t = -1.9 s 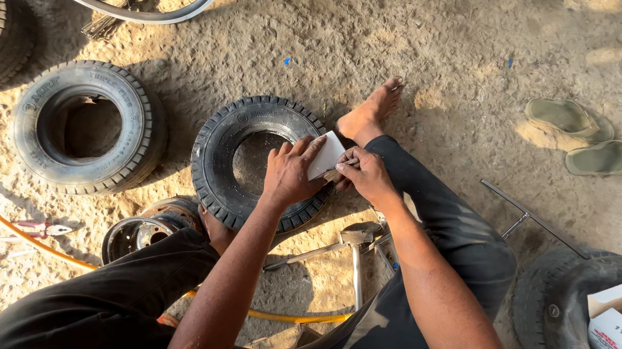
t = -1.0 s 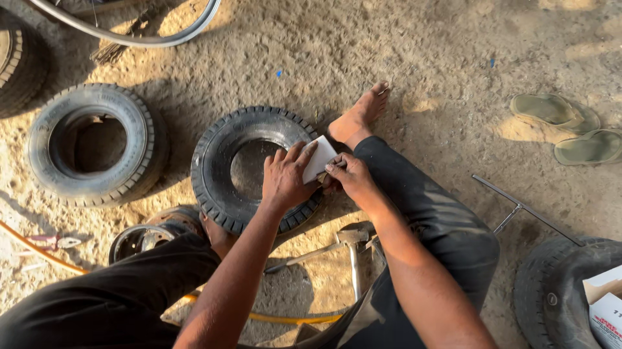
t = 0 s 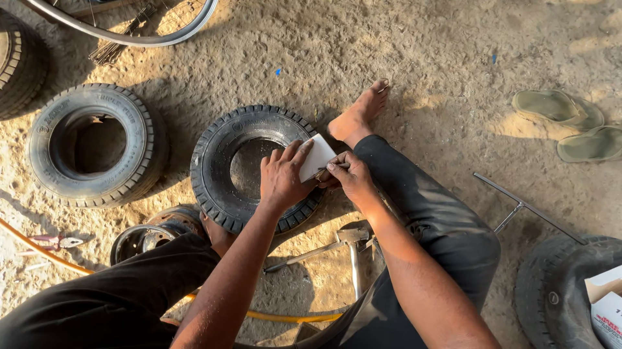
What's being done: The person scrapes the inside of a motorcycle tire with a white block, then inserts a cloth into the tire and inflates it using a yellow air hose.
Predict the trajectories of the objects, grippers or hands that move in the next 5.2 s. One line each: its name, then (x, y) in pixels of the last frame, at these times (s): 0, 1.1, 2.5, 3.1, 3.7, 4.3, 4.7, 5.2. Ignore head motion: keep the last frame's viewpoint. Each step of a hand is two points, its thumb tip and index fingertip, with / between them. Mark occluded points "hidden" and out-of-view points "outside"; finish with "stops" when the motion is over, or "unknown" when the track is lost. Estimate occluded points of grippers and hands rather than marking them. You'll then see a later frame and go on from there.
small white cardboard box: (317, 160) (317, 152) (332, 157) (332, 154) (325, 153) (327, 153) (331, 154) (324, 152)
small metal blade: (331, 169) (309, 173) hidden hidden hidden hidden hidden (337, 171)
left hand: (315, 182)/(309, 140) (302, 180)/(308, 138) (323, 179)/(326, 140) (328, 174)/(325, 141) (326, 174)/(313, 137) (328, 173)/(314, 135) (324, 175)/(312, 135) (326, 179)/(305, 132)
right hand: (329, 165)/(329, 166) (304, 174)/(307, 175) (330, 179)/(341, 156) (331, 174)/(335, 166) (335, 170)/(343, 168) (331, 165)/(333, 169) (327, 160)/(340, 165) (339, 176)/(342, 170)

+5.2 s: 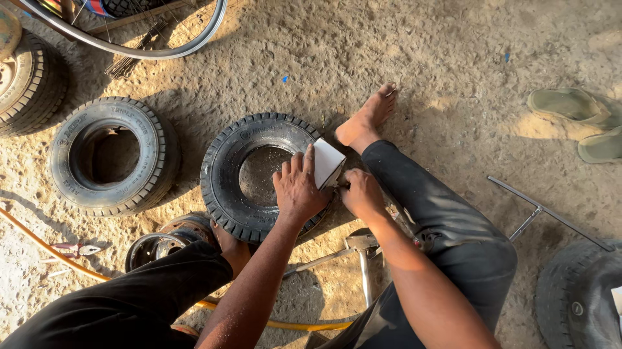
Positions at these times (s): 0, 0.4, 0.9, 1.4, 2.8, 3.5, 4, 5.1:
small white cardboard box: (326, 165) (306, 175) (312, 176) (331, 173) (314, 179) (331, 176) (326, 187) (327, 167)
grey-black rubber inner tube: hidden hidden hidden hidden hidden (347, 183) (347, 183) (315, 183)
left hand: (328, 192)/(305, 144) (301, 164)/(282, 142) (308, 168)/(291, 141) (333, 185)/(319, 147) (301, 160)/(304, 147) (332, 192)/(308, 185) (316, 227)/(315, 171) (329, 220)/(312, 158)
right hand: (343, 188)/(346, 181) (346, 198)/(360, 196) (331, 172)/(339, 152) (344, 172)/(349, 156) (339, 183)/(348, 159) (362, 147)/(363, 152) (350, 161)/(358, 165) (336, 187)/(323, 165)

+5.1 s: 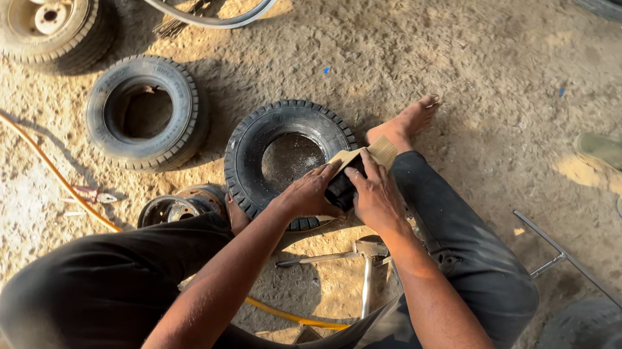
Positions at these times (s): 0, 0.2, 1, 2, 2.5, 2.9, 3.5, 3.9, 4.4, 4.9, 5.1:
small white cardboard box: (352, 171) (356, 168) (369, 171) (375, 173) (391, 191) (352, 146) (574, 198) (547, 285) stops
grey-black rubber inner tube: (345, 186) (339, 185) (363, 202) (376, 190) (517, 157) (526, 188) (489, 180) (501, 177) (415, 195) (377, 213) (363, 213)
left hand: (344, 223)/(339, 158) (342, 222)/(341, 157) (357, 230)/(363, 174) (361, 219)/(362, 164) (361, 220)/(359, 174) (351, 182)/(334, 155) (559, 273)/(565, 235) (451, 278)/(476, 264) (363, 211)/(371, 144) (345, 191)/(340, 189) (342, 181)/(338, 185)
right hand: (358, 192)/(350, 168) (358, 187)/(351, 166) (371, 196)/(377, 180) (441, 184)/(451, 183) (597, 176)/(575, 169) (541, 179)/(527, 186) (483, 176)/(478, 181) (502, 165)/(489, 169) (444, 177)/(426, 180) (409, 186)/(396, 196) (404, 189)/(393, 200)

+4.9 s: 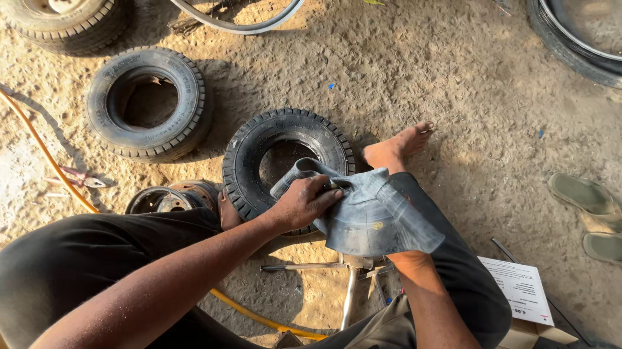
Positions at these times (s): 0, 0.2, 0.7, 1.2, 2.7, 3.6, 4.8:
grey-black rubber inner tube: (369, 211) (353, 209) (280, 181) (268, 182) (319, 152) (309, 177) (305, 180)
left hand: (337, 193)/(331, 192) (336, 183)/(330, 188) (303, 184)/(283, 188) (310, 195)/(294, 204) (321, 181)/(307, 182) (314, 173)/(302, 184) (312, 177)/(295, 194)
right hand: (398, 196)/(385, 205) (393, 199)/(381, 209) (372, 187)/(375, 185) (301, 218)/(301, 182) (317, 196)/(307, 208) (334, 192)/(339, 192) (330, 188)/(335, 186)

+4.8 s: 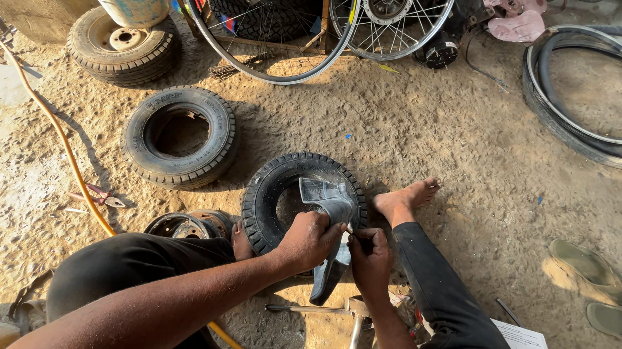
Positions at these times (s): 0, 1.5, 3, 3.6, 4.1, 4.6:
grey-black rubber inner tube: (331, 228) hidden (314, 205) (320, 234) (304, 223) (329, 180)
right hand: (352, 237)/(357, 236) (361, 260)/(369, 257) (302, 237)/(314, 233) (286, 256)/(310, 264) (321, 227)/(326, 226) (335, 227)/(331, 222)

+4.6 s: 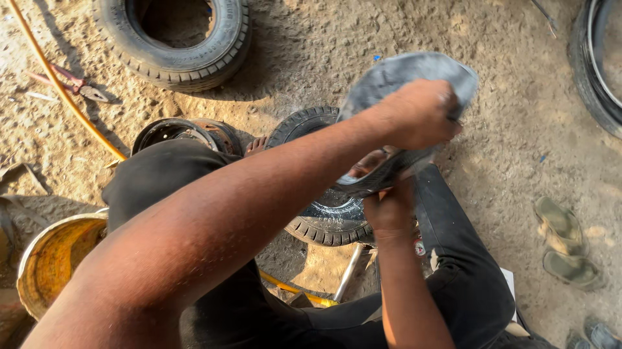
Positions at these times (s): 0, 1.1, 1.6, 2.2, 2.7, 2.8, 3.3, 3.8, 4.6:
grey-black rubber inner tube: (403, 111) (385, 182) hidden hidden (318, 115) (325, 113) (375, 152) (366, 149) (367, 164)
left hand: (459, 132)/(441, 128) (483, 63)/(496, 56) (484, 63)/(499, 53) (472, 73)/(496, 65) (481, 69)/(497, 57) (477, 78)/(497, 69) (430, 81)/(430, 64) (451, 150)/(441, 143) (418, 157)/(422, 146)
right hand: (399, 164)/(393, 159) (336, 170)/(325, 168) (361, 152)/(348, 146) (358, 157)/(350, 154) (359, 146)/(353, 144) (349, 154)/(344, 151) (352, 142)/(350, 137) (333, 177)/(326, 160) (316, 198)/(327, 173)

